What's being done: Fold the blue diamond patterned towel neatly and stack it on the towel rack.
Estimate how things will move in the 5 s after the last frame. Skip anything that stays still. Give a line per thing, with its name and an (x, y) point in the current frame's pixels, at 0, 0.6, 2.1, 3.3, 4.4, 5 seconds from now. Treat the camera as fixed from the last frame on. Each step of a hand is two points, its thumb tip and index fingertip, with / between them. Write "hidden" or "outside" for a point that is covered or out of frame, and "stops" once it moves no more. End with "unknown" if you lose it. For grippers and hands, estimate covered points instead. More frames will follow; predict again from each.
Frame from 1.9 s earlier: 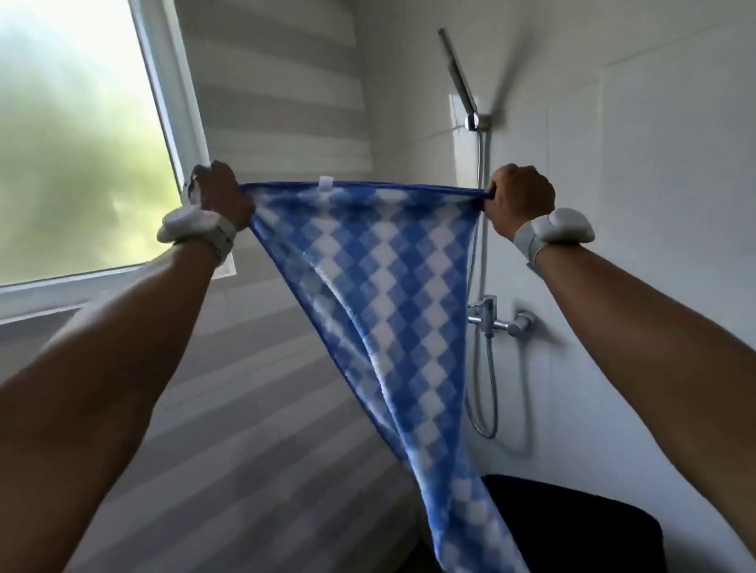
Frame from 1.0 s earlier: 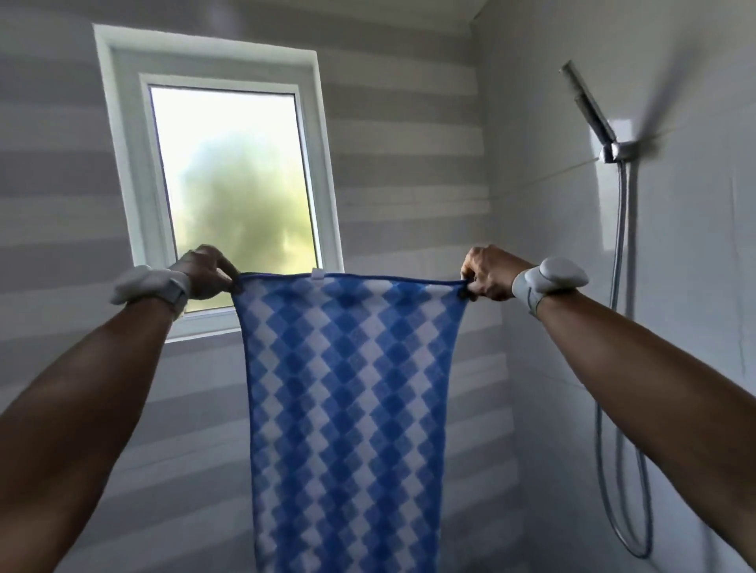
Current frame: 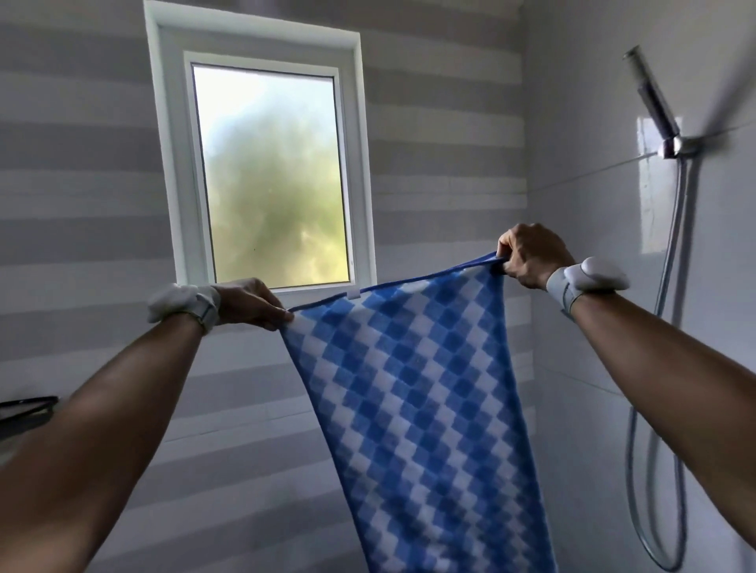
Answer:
blue diamond patterned towel: (425, 419) (392, 431) (400, 450) (412, 458) (411, 431) (410, 419)
left hand: (291, 316)/(287, 322) (284, 307)/(282, 304) (322, 306)/(314, 315) (310, 320)/(304, 321) (306, 290)/(309, 288) (309, 308)/(315, 299)
right hand: (496, 272)/(500, 266) (496, 294)/(502, 286) (508, 326)/(502, 326) (523, 303)/(505, 305) (497, 294)/(504, 284) (496, 281)/(501, 266)

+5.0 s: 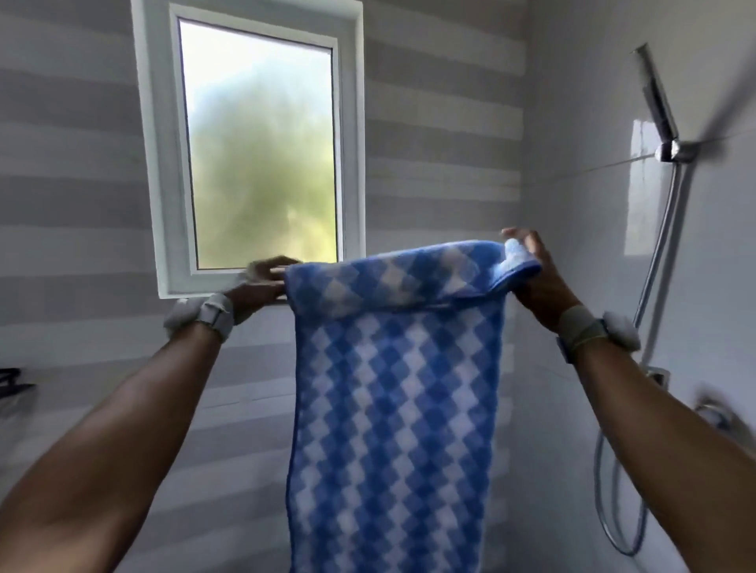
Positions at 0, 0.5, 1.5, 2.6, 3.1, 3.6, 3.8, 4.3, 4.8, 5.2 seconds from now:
blue diamond patterned towel: (396, 408) (409, 413) (398, 429) (393, 452) (373, 427) (348, 427) (360, 423) (373, 450) (389, 459) (387, 459)
left hand: (298, 290)/(304, 281) (290, 286)/(291, 281) (269, 317)/(266, 318) (245, 336)/(270, 332) (255, 293)/(263, 301) (251, 284)/(255, 287) (259, 289)/(263, 300) (254, 309)/(273, 303) (274, 318)/(276, 317) (276, 323)/(280, 318)
right hand: (492, 273)/(497, 258) (504, 275)/(497, 273) (472, 307)/(469, 304) (466, 327)/(454, 325) (477, 297)/(464, 312) (466, 308)/(457, 299) (464, 295)/(458, 309) (475, 316)/(450, 314) (465, 307)/(460, 311) (455, 318)/(469, 321)

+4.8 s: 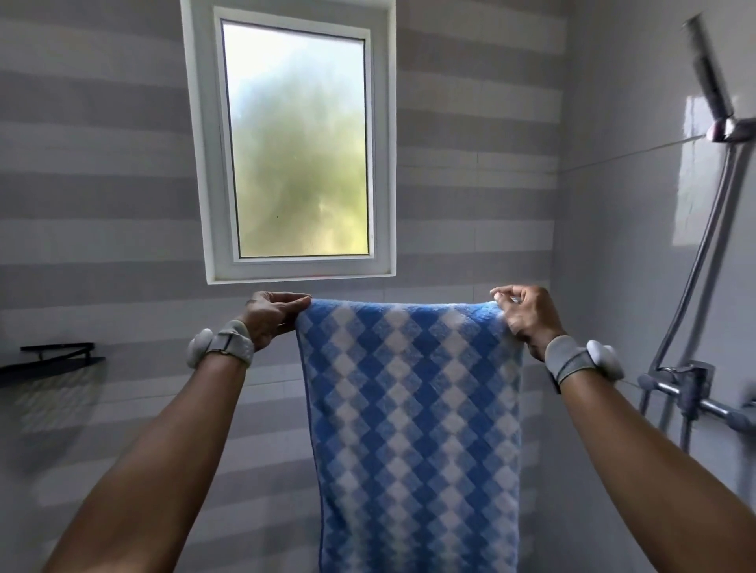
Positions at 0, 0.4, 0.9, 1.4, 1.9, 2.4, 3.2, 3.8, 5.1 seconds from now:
blue diamond patterned towel: (416, 435) (414, 434) (406, 435) (415, 456) (396, 468) (391, 514) (380, 506) (381, 469) (379, 514)
left hand: (311, 301)/(312, 300) (312, 306)/(316, 302) (302, 321)/(310, 320) (299, 335)/(308, 329) (304, 332)/(310, 344) (297, 348)/(300, 345) (291, 377)/(303, 371) (290, 340)/(283, 340) (313, 382)/(273, 397)
right hand: (493, 294)/(488, 298) (483, 305)/(497, 308) (505, 314)/(493, 301) (491, 343)/(479, 340) (458, 343)/(469, 359) (450, 374)/(472, 392) (464, 374)/(468, 370) (481, 340)/(471, 336) (447, 385)/(457, 372)

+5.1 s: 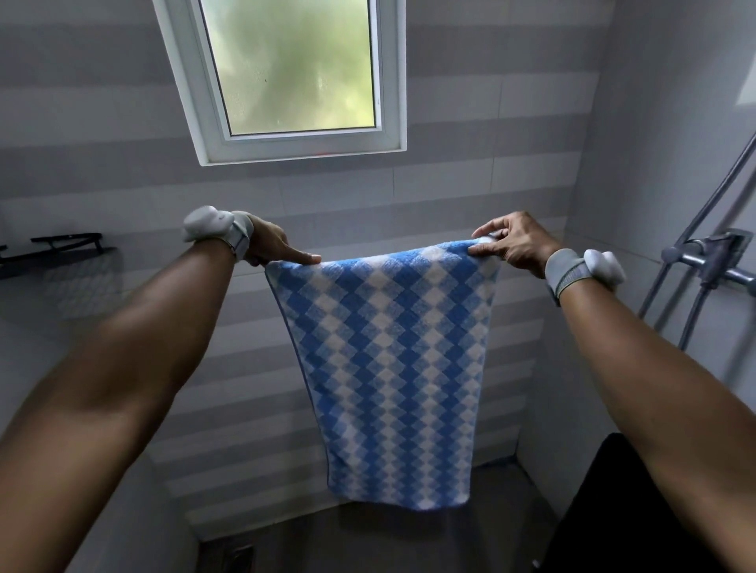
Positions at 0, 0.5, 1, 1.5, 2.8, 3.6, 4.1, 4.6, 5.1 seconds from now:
blue diamond patterned towel: (392, 372) (371, 393) (408, 368) (433, 382) (394, 340) (408, 371) (418, 387) (398, 351) (376, 349)
left hand: (322, 258)/(284, 275) (300, 282)/(273, 272) (276, 301)/(243, 296) (358, 297)/(349, 291) (392, 189)/(390, 194) (334, 288)/(351, 271) (400, 290)/(396, 291) (375, 233)/(376, 234) (287, 247)/(288, 243)
right hand: (461, 257)/(472, 245) (469, 290)/(473, 284) (427, 225)/(437, 223) (404, 221)/(414, 217) (408, 265)/(407, 268) (386, 284)/(410, 291) (406, 285)/(421, 290) (414, 290)/(422, 300) (428, 307)/(441, 318)

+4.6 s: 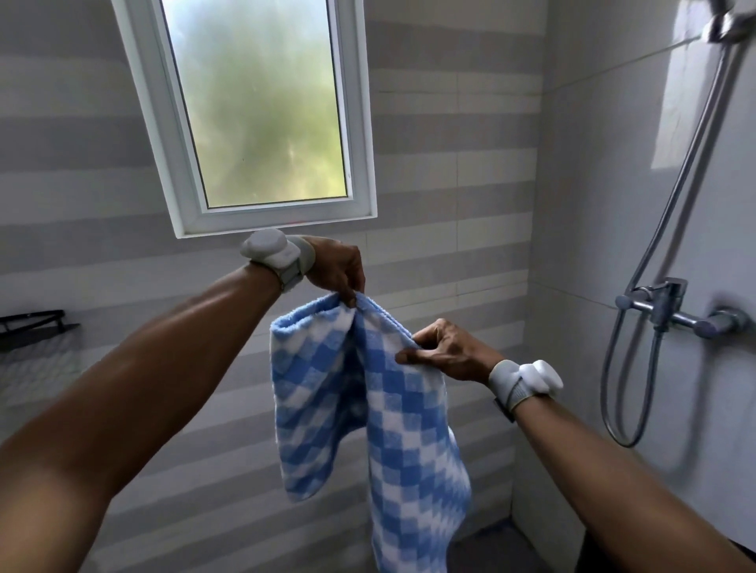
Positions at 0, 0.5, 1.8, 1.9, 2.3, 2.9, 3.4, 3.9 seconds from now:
blue diamond patterned towel: (384, 419) (361, 418) (376, 425) (370, 414) (370, 424) (370, 448) (371, 453) (357, 460)
left hand: (355, 302)/(356, 302) (267, 318)/(268, 314) (357, 331)/(350, 331) (339, 332)/(329, 332) (298, 351)/(291, 351) (292, 394)/(284, 392) (292, 386)/(286, 385) (275, 408)/(267, 400)
right hand: (396, 356)/(404, 364) (410, 370)/(424, 381) (414, 351)/(436, 363) (418, 352)/(437, 364) (428, 353)/(439, 359) (453, 349)/(463, 344) (466, 366)/(463, 370) (444, 360)/(455, 347)

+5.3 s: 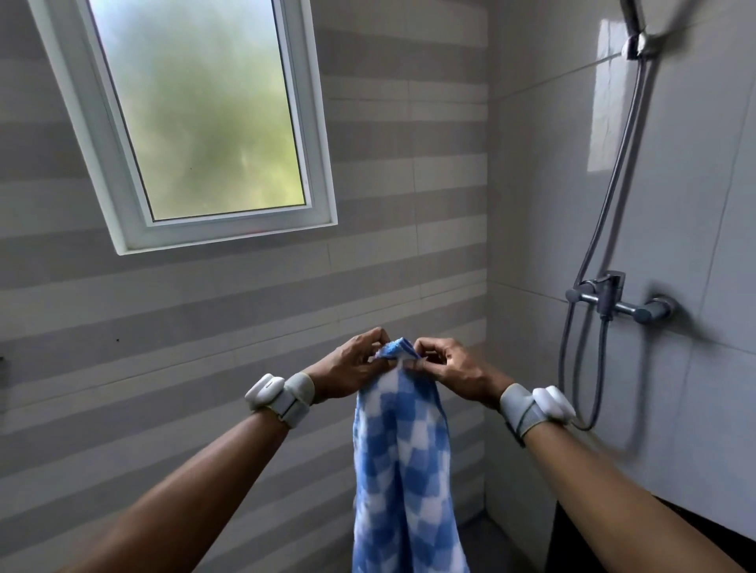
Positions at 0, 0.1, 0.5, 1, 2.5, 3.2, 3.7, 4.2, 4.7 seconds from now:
blue diamond patterned towel: (402, 467) (393, 466) (397, 466) (419, 466) (405, 483) (398, 481) (389, 477) (364, 436) (339, 405)
left hand: (397, 356)/(386, 358) (389, 352)/(378, 352) (375, 358)/(385, 346) (371, 344)/(384, 350) (370, 351)/(366, 349) (366, 352)/(372, 347) (361, 339)/(363, 339) (308, 280)/(313, 279) (263, 236)/(266, 235)
right hand: (406, 362)/(413, 367) (406, 369)/(406, 374) (393, 342)/(402, 358) (389, 342)/(394, 350) (379, 344)/(390, 357) (380, 352)/(384, 359) (373, 363)/(378, 364) (393, 377)/(403, 382) (396, 389)/(405, 394)

